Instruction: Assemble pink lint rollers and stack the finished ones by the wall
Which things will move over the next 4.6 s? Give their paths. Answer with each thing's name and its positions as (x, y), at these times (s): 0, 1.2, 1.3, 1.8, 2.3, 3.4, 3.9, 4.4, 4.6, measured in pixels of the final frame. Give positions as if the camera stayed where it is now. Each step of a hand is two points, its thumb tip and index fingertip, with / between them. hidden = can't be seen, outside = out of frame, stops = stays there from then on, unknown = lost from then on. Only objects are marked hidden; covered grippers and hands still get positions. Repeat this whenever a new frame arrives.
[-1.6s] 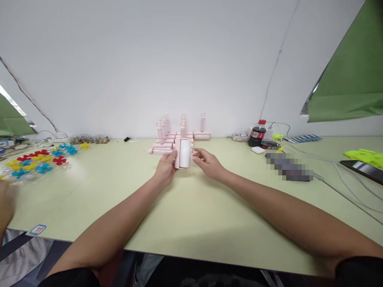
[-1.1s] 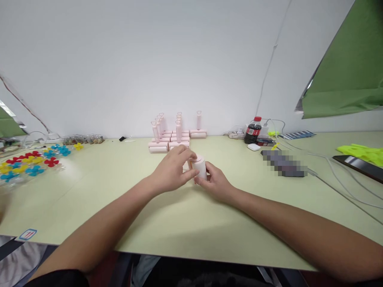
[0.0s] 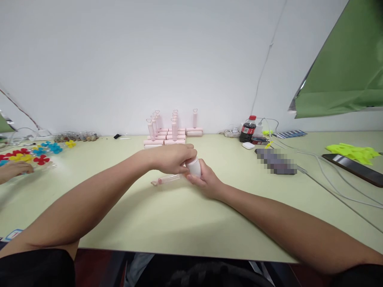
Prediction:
white lint roll: (194, 167) (194, 169) (194, 169) (193, 169) (196, 163) (203, 157) stops
pink roller bracket: (186, 171) (182, 192) stops
pink roller handle with heart loop: (167, 180) (163, 193) stops
round pink end cap: hidden (184, 169) (183, 170) (183, 170) (172, 151) hidden hidden hidden hidden
left hand: (187, 171)/(185, 167) (184, 172)/(190, 166) (184, 172)/(190, 169) (183, 173)/(188, 168) (170, 158)/(174, 148) (198, 174)/(196, 165) (194, 169)/(195, 159) (189, 169)/(193, 160) (189, 169)/(193, 159)
right hand: (187, 176)/(190, 168) (194, 174)/(189, 163) (193, 175)/(189, 163) (193, 175)/(188, 164) (194, 168)/(192, 158) (203, 154)/(196, 157) (202, 156)/(192, 160) (201, 157)/(193, 161) (198, 157)/(192, 161)

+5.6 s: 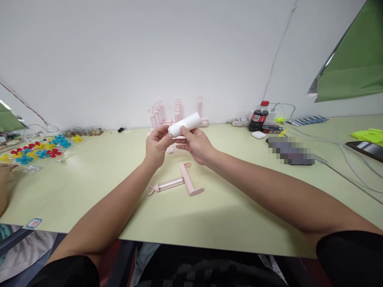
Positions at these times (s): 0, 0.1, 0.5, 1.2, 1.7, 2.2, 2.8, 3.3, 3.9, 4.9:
white lint roll: (184, 124) (181, 123) (174, 121) (200, 134) (194, 141) (191, 145) (164, 142) (168, 141) stops
pink roller bracket: (188, 180) (188, 180) (188, 180) (188, 180) (188, 180) (188, 180) (188, 180) (188, 180) (188, 180) (185, 157)
pink roller handle with heart loop: (168, 185) (168, 185) (168, 185) (168, 185) (168, 185) (168, 185) (168, 185) (168, 185) (168, 185) (172, 159)
round pink end cap: (169, 132) (167, 132) (167, 145) hidden hidden (180, 160) stops
left hand: (173, 135)/(170, 128) (170, 134)/(166, 127) (170, 141)/(170, 138) (178, 164)/(180, 168) (182, 165)/(187, 156) (178, 158)/(180, 156) (166, 142)/(162, 137) (173, 144)/(168, 140) (169, 149)/(164, 144) (181, 165)/(179, 158)
right hand: (180, 126)/(179, 128) (176, 124)/(177, 127) (169, 126)/(172, 127) (195, 140)/(198, 140) (191, 148)/(196, 147) (188, 151)/(193, 150) (195, 150)/(190, 144) (194, 156)/(191, 152) (199, 155)/(192, 155) (190, 155)/(190, 161)

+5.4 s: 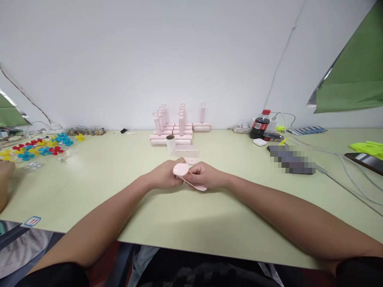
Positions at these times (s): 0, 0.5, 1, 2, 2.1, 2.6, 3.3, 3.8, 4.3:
pink roller bracket: (190, 177) (188, 167) (187, 156) stops
pink roller handle with heart loop: (177, 175) (173, 166) (170, 159) (173, 162) (173, 162) (175, 161) (177, 161) (174, 155) (180, 157)
left hand: (182, 180)/(183, 175) (179, 175)/(177, 174) (175, 163)/(172, 165) (177, 164)/(171, 166) (177, 163)/(172, 165) (181, 165)/(173, 164) (181, 163)/(174, 165) (179, 156)/(174, 154) (177, 144)/(180, 149)
right hand: (185, 177)/(196, 186) (186, 168)/(197, 172) (178, 185)/(177, 167) (174, 194)/(174, 169) (174, 192)/(175, 169) (191, 156)/(196, 141) (191, 160)/(195, 148) (194, 157)/(196, 145) (185, 168)/(186, 170)

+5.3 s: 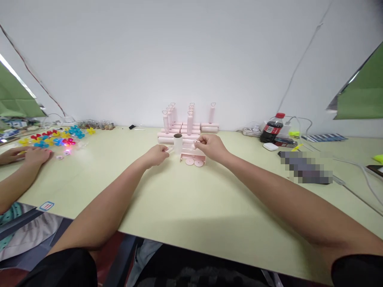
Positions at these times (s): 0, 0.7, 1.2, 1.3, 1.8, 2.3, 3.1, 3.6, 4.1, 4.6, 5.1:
pink roller handle with heart loop: (182, 147) (181, 144) (178, 146) (178, 146) (174, 144) (168, 144) (179, 148) (182, 154) (175, 147) (177, 148) (178, 150)
pink lint roller frame with handle: (212, 116) (212, 116) (211, 115) (212, 116) (212, 116) (212, 116) (217, 116) (218, 121) stops
translucent pink roller cover: (209, 129) (209, 129) (209, 129) (210, 128) (210, 128) (210, 128) (215, 130) (216, 137) stops
left hand: (169, 155)/(167, 152) (179, 150)/(175, 141) (180, 152)/(176, 153) (180, 152)/(177, 153) (177, 149)/(172, 152) (172, 140)/(167, 141) (180, 152)/(176, 150) (176, 158)/(176, 156) (174, 154)/(172, 155) (180, 157)/(176, 156) (175, 158)/(168, 155)
right hand: (196, 144)/(198, 147) (191, 142)/(190, 138) (208, 121)/(210, 108) (208, 117)/(209, 104) (210, 115)/(212, 105) (210, 118)/(211, 106) (214, 117)/(216, 107) (215, 123)/(216, 112) (201, 138)/(202, 133) (198, 151)/(194, 143) (192, 172)/(192, 169)

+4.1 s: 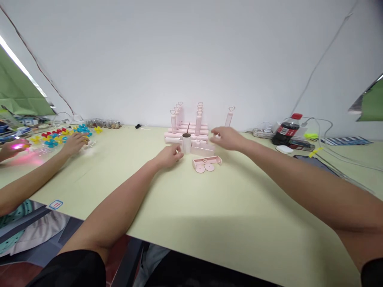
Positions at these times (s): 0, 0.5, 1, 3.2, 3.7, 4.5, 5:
pink roller bracket: (207, 162) (207, 162) (201, 162) (201, 158) (202, 156) (205, 158) (205, 158)
round pink end cap: (200, 169) (200, 169) (199, 169) (195, 162) stops
pink lint roller frame with handle: (229, 120) (229, 120) (229, 120) (229, 120) (229, 120) (228, 121) (250, 111)
translucent pink roller cover: (225, 138) (225, 137) (225, 137) (225, 137) (225, 137) (221, 137) (230, 129)
right hand: (210, 139)/(210, 134) (206, 152)/(202, 144) (201, 174)/(200, 171) (202, 158)/(207, 142) (203, 158)/(206, 141) (218, 136)/(220, 126) (233, 124)/(235, 114)

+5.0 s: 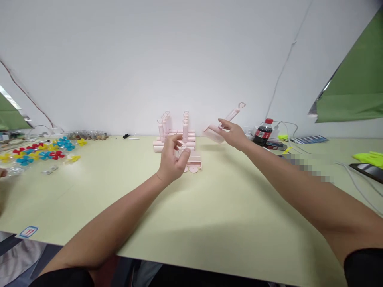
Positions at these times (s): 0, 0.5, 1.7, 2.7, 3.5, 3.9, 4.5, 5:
pink lint roller frame with handle: (230, 118) (223, 145) (176, 156) (199, 169) (198, 186) (198, 189) (200, 185) (196, 193)
translucent pink roller cover: (214, 135) (249, 146) (213, 159) (227, 161) stops
white lint roll: hidden hidden (180, 136) (214, 174) (219, 175) (216, 176) (225, 168) (227, 164)
left hand: (186, 148)/(182, 136) (234, 155)/(225, 144) (179, 145)/(181, 158) (209, 183)/(208, 165) (214, 183)/(209, 172) (212, 183)/(208, 168) (209, 165)/(209, 161) (206, 178)/(209, 179)
right hand: (217, 130)/(218, 120) (239, 131)/(221, 142) (215, 163)/(210, 152) (208, 185)/(204, 168) (210, 185)/(211, 171) (209, 184)/(209, 174) (219, 174)/(218, 168) (220, 163)/(222, 167)

